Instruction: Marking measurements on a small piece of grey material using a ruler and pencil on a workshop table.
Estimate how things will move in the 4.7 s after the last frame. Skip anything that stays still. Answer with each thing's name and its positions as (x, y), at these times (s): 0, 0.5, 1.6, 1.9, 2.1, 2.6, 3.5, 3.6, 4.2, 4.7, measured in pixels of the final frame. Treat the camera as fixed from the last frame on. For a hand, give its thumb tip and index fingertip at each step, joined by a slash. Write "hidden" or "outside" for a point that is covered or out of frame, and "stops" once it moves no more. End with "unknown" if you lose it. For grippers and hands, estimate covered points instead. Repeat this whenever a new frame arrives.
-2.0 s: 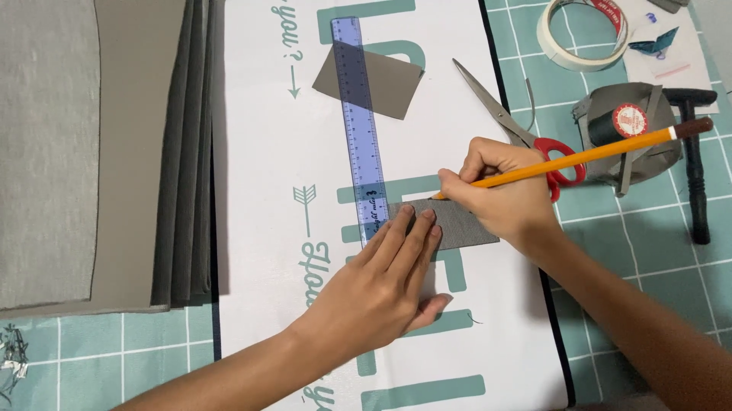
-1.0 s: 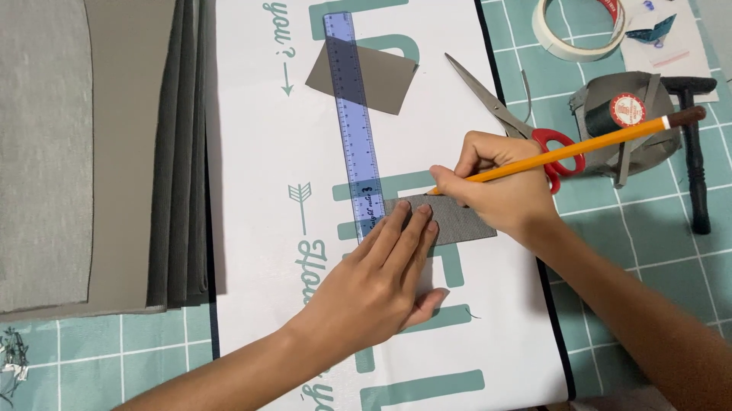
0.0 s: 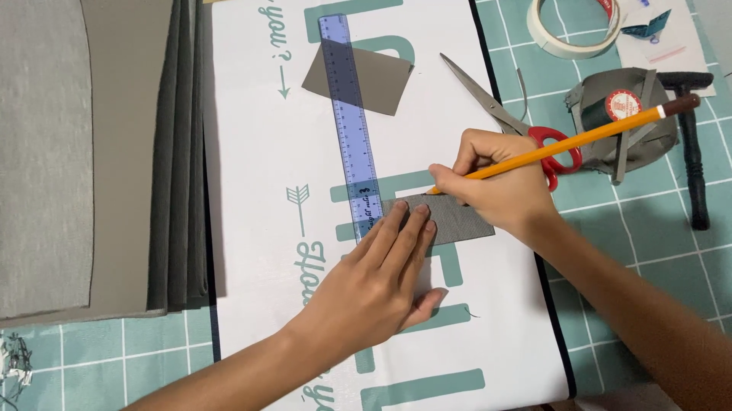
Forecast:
orange pencil: (563, 146) (560, 143) (560, 145) (558, 144) (564, 141) (568, 141) (559, 149) (562, 144) (592, 179) (587, 152)
left hand: (448, 291)/(429, 224) (447, 289)/(430, 225) (447, 291)/(428, 224) (448, 291)/(431, 225) (447, 290)/(431, 224) (446, 292)/(429, 224) (446, 292)/(429, 225) (446, 291)/(429, 225) (468, 301)/(437, 221) (472, 308)/(445, 237)
right hand: (430, 167)/(458, 186) (433, 171)/(461, 187) (429, 169)/(458, 186) (431, 170)/(460, 186) (433, 168)/(462, 184) (442, 170)/(462, 184) (431, 171)/(459, 188) (434, 170)/(462, 188) (453, 165)/(475, 161) (440, 154)/(479, 180)

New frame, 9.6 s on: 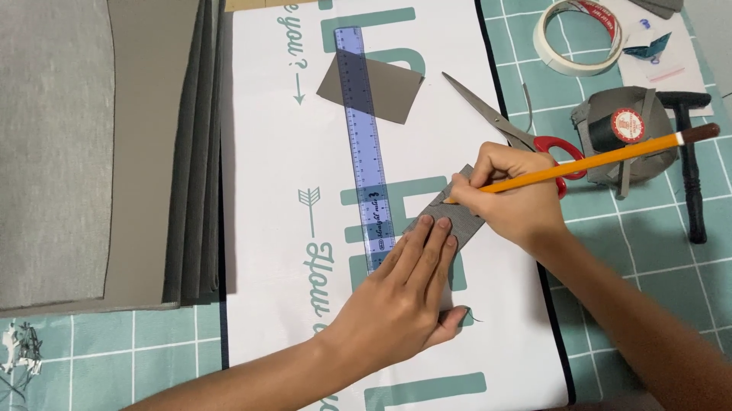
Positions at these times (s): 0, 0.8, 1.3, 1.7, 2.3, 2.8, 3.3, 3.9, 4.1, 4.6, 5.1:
orange pencil: (581, 166) (588, 167) (585, 166) (597, 189) (600, 197) (575, 184) (572, 185) (572, 180) (571, 181) (573, 175) (574, 174)
small grey fabric rectangle: (450, 215) (449, 214) (450, 214) (453, 218) (440, 229) (438, 239) stops
left hand: (467, 304)/(450, 240) (467, 306)/(451, 240) (467, 305)/(450, 239) (452, 291)/(429, 248) (427, 265)/(419, 229) (434, 274)/(425, 223) stops
right hand: (452, 173)/(477, 196) (459, 164)/(485, 188) (460, 170)/(484, 193) (460, 169)/(485, 175) (463, 206)/(476, 200) (447, 184)/(476, 206) (446, 185)/(473, 206) (446, 192)/(476, 208) (444, 192)/(473, 208) (449, 194)/(474, 210) (456, 196)/(481, 211)

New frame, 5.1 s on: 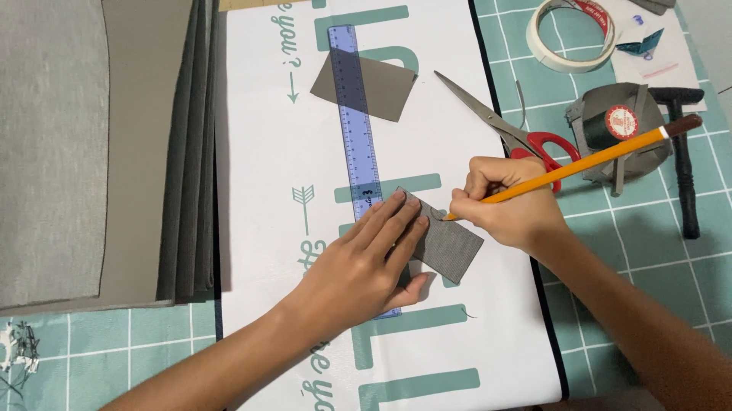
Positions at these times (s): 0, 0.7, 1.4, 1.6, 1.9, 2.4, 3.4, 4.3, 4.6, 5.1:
orange pencil: (571, 170) (581, 162) (567, 175) (566, 174) (564, 170) (572, 163) (578, 182) (563, 155) (565, 153) (573, 148)
small grey fabric rectangle: (435, 235) (434, 236) (434, 235) (434, 235) (434, 235) (434, 235) (448, 223) stops
left hand: (432, 274)/(423, 219) (432, 272)/(421, 219) (432, 273)/(422, 218) (431, 273)/(422, 218) (432, 271)/(422, 218) (431, 273)/(422, 219) (447, 281)/(431, 224) stops
right hand: (453, 194)/(479, 209) (461, 188)/(487, 203) (441, 184)/(466, 200) (440, 188)/(465, 204) (443, 190)/(470, 208) (453, 191)/(480, 208) (444, 179)/(464, 177) (439, 175)/(465, 192) (443, 177)/(468, 194) (452, 177)/(481, 192)

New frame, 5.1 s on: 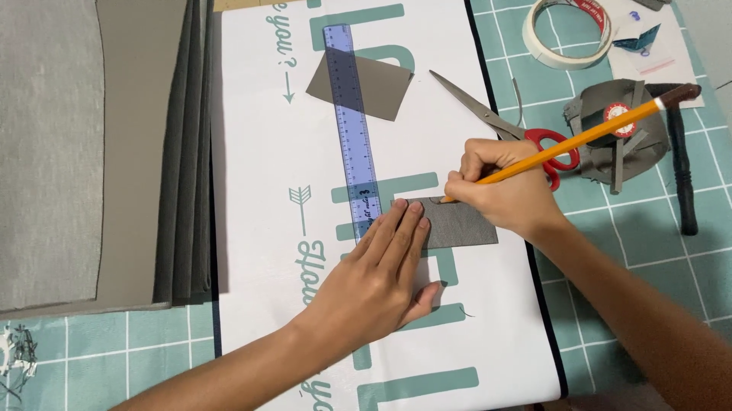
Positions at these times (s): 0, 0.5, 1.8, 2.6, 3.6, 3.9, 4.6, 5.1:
orange pencil: (570, 145) (565, 150) (527, 200) (579, 210) (538, 195) (529, 184) stops
small grey fabric rectangle: (445, 223) (445, 222) (444, 227) (411, 216) (381, 219) stops
left hand: (441, 282)/(423, 222) (441, 282)/(423, 221) (431, 246)/(407, 193) (378, 225)/(376, 183) (400, 241)/(383, 199) (407, 247)/(393, 189) stops
right hand: (449, 176)/(478, 190) (445, 178)/(474, 192) (469, 151)/(477, 140) (458, 178)/(466, 185) (430, 196)/(432, 194) (412, 190)/(440, 210) (414, 195)/(440, 215) (413, 193)/(435, 210)

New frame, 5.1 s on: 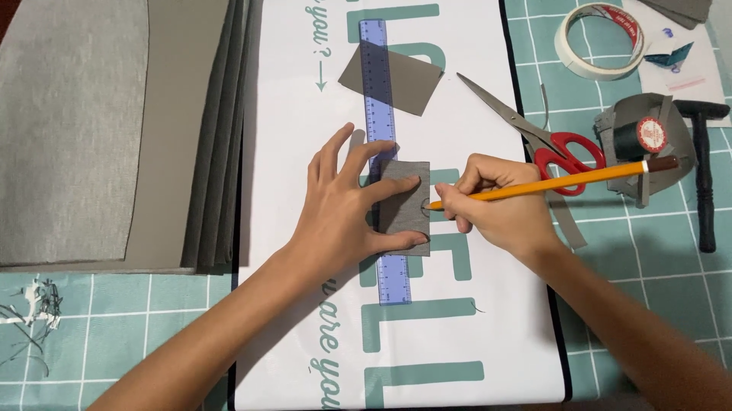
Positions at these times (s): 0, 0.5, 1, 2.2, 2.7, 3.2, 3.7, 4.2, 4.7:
orange pencil: (550, 185) (550, 182) (550, 179) (557, 185) (558, 185) (555, 188) (568, 199) (585, 173) (580, 175)
small grey fabric rectangle: (404, 209) (404, 209) (404, 209) (404, 208) (404, 208) (404, 208) (433, 209) (447, 220) (448, 220)
left hand: (422, 239)/(415, 182) (423, 239)/(416, 183) (423, 240)/(416, 182) (423, 240)/(416, 182) (423, 240)/(416, 183) (423, 239)/(414, 182) (458, 249)/(424, 179) (444, 249)/(435, 207) (445, 254)/(435, 210)
right hand: (435, 187)/(456, 205) (435, 188)/(457, 207) (437, 192)/(461, 210) (440, 182)/(459, 202) (441, 185)/(462, 209) (440, 186)/(458, 208) (463, 169)/(477, 164) (468, 167)/(495, 189) (462, 168)/(484, 189)

